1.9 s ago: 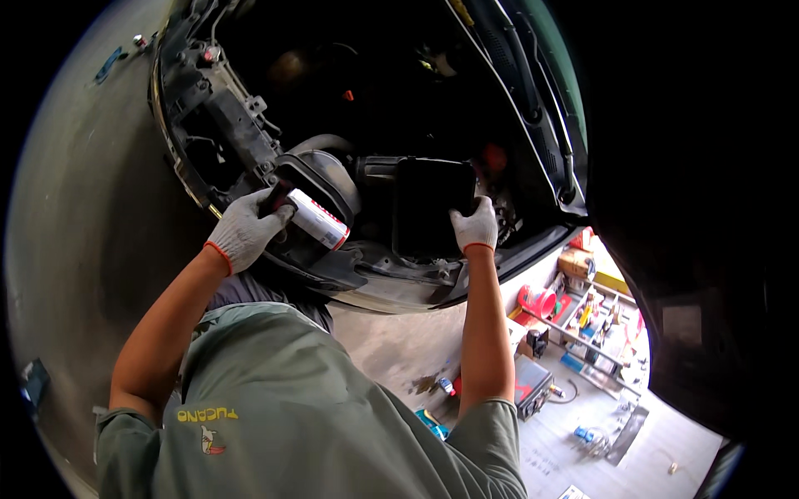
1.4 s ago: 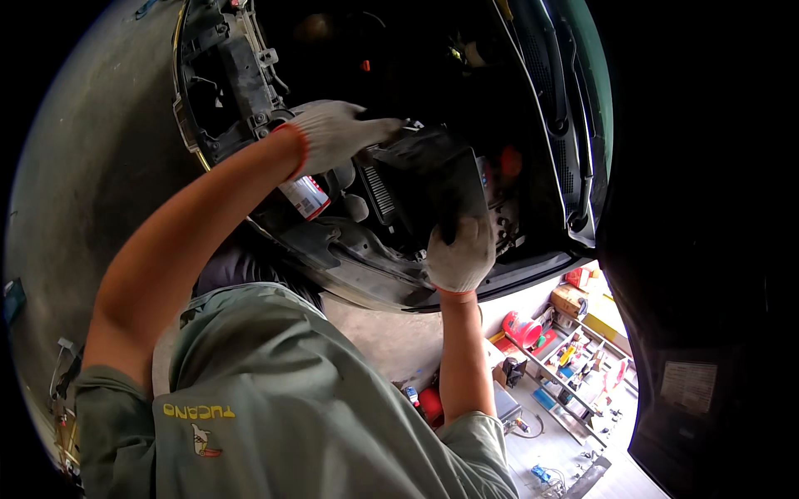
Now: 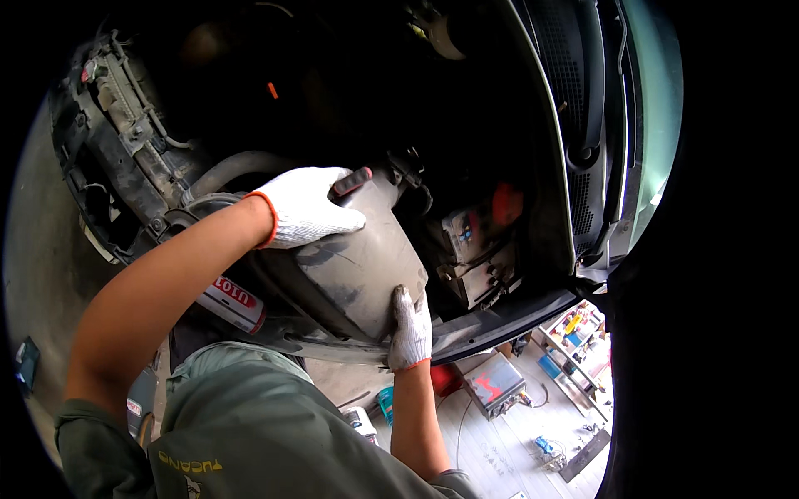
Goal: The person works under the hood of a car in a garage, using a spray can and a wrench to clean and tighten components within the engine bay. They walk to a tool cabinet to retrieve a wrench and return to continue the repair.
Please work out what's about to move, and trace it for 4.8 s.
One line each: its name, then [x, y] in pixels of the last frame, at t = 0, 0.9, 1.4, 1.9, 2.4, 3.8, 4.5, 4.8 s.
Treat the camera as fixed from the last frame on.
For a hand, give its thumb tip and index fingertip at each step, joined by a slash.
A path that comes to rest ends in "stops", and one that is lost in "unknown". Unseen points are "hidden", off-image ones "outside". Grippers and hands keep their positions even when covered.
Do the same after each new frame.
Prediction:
dusty plastic air filter cover: [365, 259] [387, 267] [366, 256] [364, 253] [367, 259] [367, 254] [353, 240] [361, 240]
ratchet wrench with red and black handle: [348, 183] [384, 209] [372, 190] [365, 194] [406, 188] [383, 199] [315, 259] [320, 252]
left hand: [354, 224]/[346, 198] [384, 243]/[376, 184] [379, 208]/[373, 168] [371, 205]/[365, 165] [403, 208]/[387, 160] [386, 210]/[368, 173] [314, 280]/[305, 208] [317, 273]/[306, 203]
right hand: [399, 292]/[405, 273] [412, 304]/[426, 285] [392, 293]/[407, 280] [484, 237]/[490, 223] [464, 140]/[468, 152] [452, 143]/[434, 146] [465, 141]/[440, 139] [465, 137]/[436, 146]

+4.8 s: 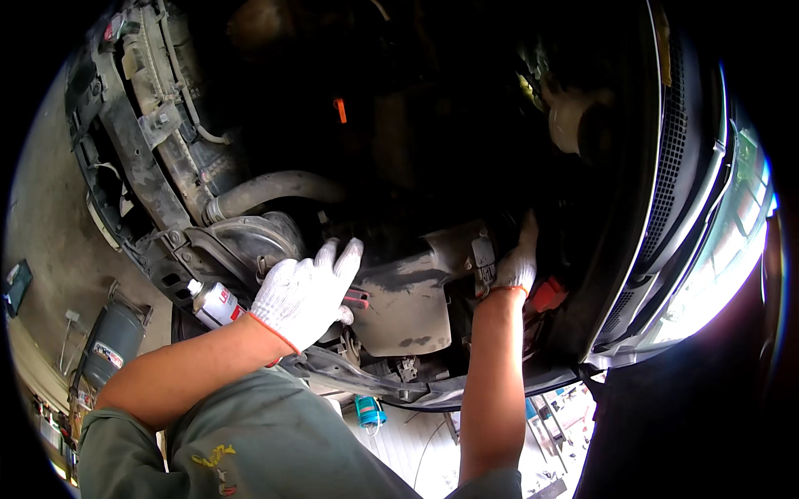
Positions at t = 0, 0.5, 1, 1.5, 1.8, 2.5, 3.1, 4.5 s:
dusty plastic air filter cover: [402, 302] [405, 314] [405, 299] [405, 301] [412, 304] [413, 298] [407, 297] [370, 389]
ratchet wrench with red and black handle: [353, 298] [422, 283] [427, 264] [431, 265] [435, 260] [448, 259] [451, 246] hidden
left hand: [345, 318]/[350, 242] [438, 279]/[432, 231] [439, 262]/[425, 240] [444, 261]/[426, 245] [445, 258]/[427, 245] [451, 256]/[435, 242] [455, 245]/[439, 227] [107, 325]/[110, 322]
right hand: [531, 210]/[497, 205] [528, 209]/[500, 198] [531, 195]/[511, 192] [533, 199]/[511, 191] [530, 194]/[510, 187] [531, 201]/[512, 197] [441, 316]/[465, 299] [230, 373]/[236, 360]

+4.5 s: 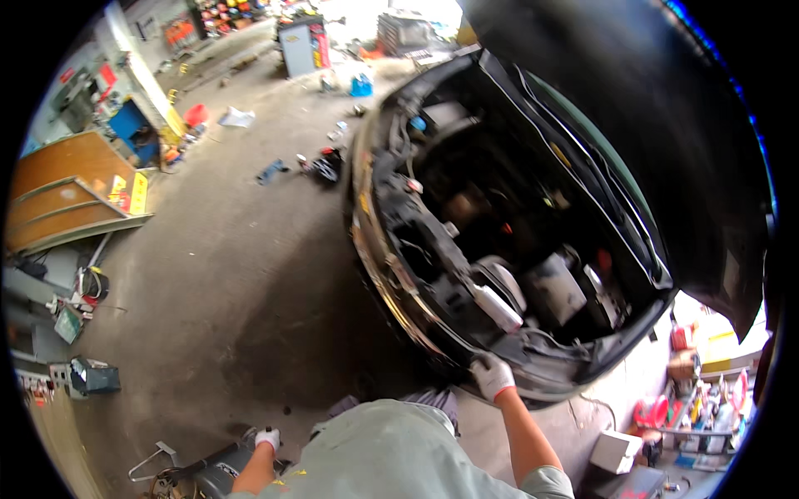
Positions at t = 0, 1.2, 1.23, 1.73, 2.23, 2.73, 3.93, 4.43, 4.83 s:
ratchet wrench with red and black handle: hidden hidden hidden [184, 222] [182, 163] hidden hidden [141, 87] [126, 86]
left hand: [276, 429]/[277, 432] [219, 322]/[219, 336] [219, 318]/[219, 332] [186, 217]/[185, 230] [168, 170]/[167, 177] [177, 141]/[177, 147] [168, 96]/[169, 99] [140, 86]/[140, 89] [123, 88]/[124, 89]
right hand: [475, 363]/[476, 359] [262, 173]/[268, 174] [260, 170]/[266, 170] [311, 149]/[320, 156] [249, 123]/[256, 127] [241, 64]/[243, 66] [201, 56]/[202, 57] [176, 71]/[177, 72] [125, 89]/[126, 92]

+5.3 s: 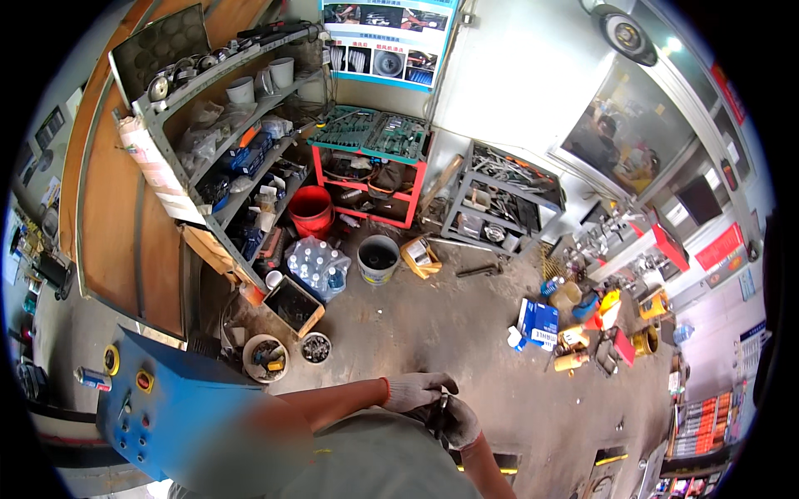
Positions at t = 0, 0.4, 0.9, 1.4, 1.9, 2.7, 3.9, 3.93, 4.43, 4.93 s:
ratchet wrench with red and black handle: [441, 415] [462, 273] hidden hidden hidden hidden hidden hidden [385, 462] outside
left hand: [441, 398]/[453, 393] [403, 278]/[410, 275] [308, 333]/[313, 335] [385, 265]/[386, 269] [408, 294]/[405, 292] [393, 297]/[392, 294] [447, 290]/[448, 300] [449, 294]/[449, 302] [395, 465]/[389, 472] outside
right hand: [451, 398]/[432, 396] [463, 260]/[455, 267] [445, 216]/[455, 223] [406, 246]/[412, 250] [382, 265]/[385, 265] [378, 259]/[381, 258] [439, 288]/[437, 290] [440, 293]/[438, 295] [382, 469]/[379, 466] outside

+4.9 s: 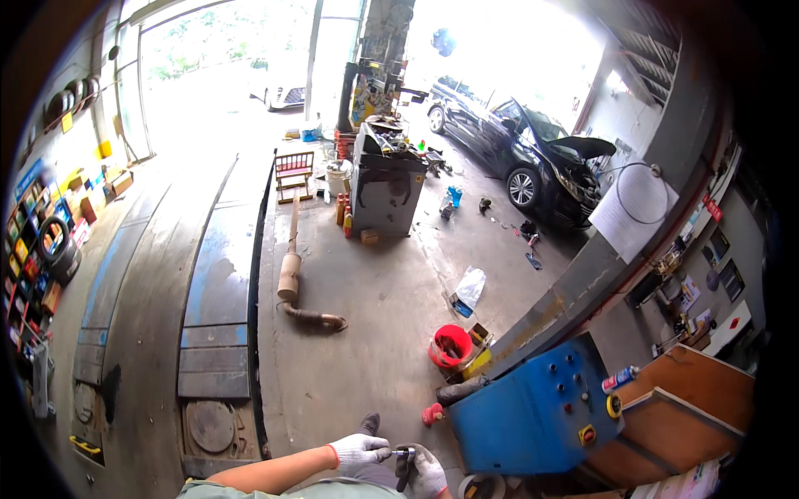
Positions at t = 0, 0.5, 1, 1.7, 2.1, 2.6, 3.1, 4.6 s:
ratchet wrench with red and black handle: [404, 468] [413, 282] [473, 220] [526, 179] [564, 201] [598, 219] [616, 232] [600, 220]
metal socket extension bar: hidden [405, 286] [472, 209] [522, 181] [562, 197] [596, 214] [613, 229] [602, 228]
left hand: [390, 452]/[387, 455] [404, 284]/[400, 297] [467, 206]/[465, 205] [520, 181]/[517, 184] [565, 193]/[561, 196] [593, 208]/[590, 212] [593, 210]/[590, 212] [590, 222]/[588, 222]
right hand: [420, 449]/[401, 447] [420, 279]/[412, 281] [482, 213]/[475, 214] [526, 179]/[525, 177] [563, 200]/[565, 201] [598, 218]/[599, 218] [616, 230]/[617, 232] [604, 226]/[602, 227]

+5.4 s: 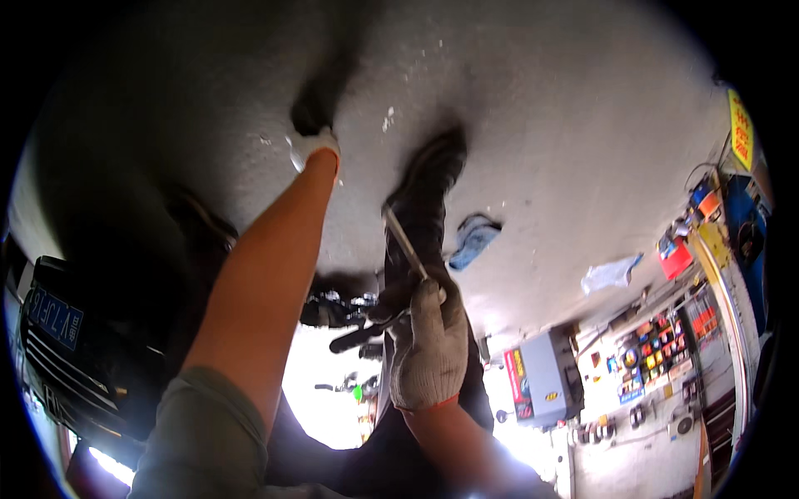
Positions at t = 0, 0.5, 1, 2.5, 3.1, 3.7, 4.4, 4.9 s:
ratchet wrench with red and black handle: [368, 332] [336, 424] hidden hidden hidden [109, 463] [109, 439] hidden
metal socket extension bar: [404, 245] [324, 342] hidden hidden hidden [106, 458] hidden hidden
small metal socket: [88, 405] [105, 371] hidden hidden hidden [105, 449] hidden hidden
left hand: [326, 129]/[303, 135] [158, 283]/[174, 263] unknown
right hand: [427, 279]/[412, 270] [370, 382]/[362, 369] unknown

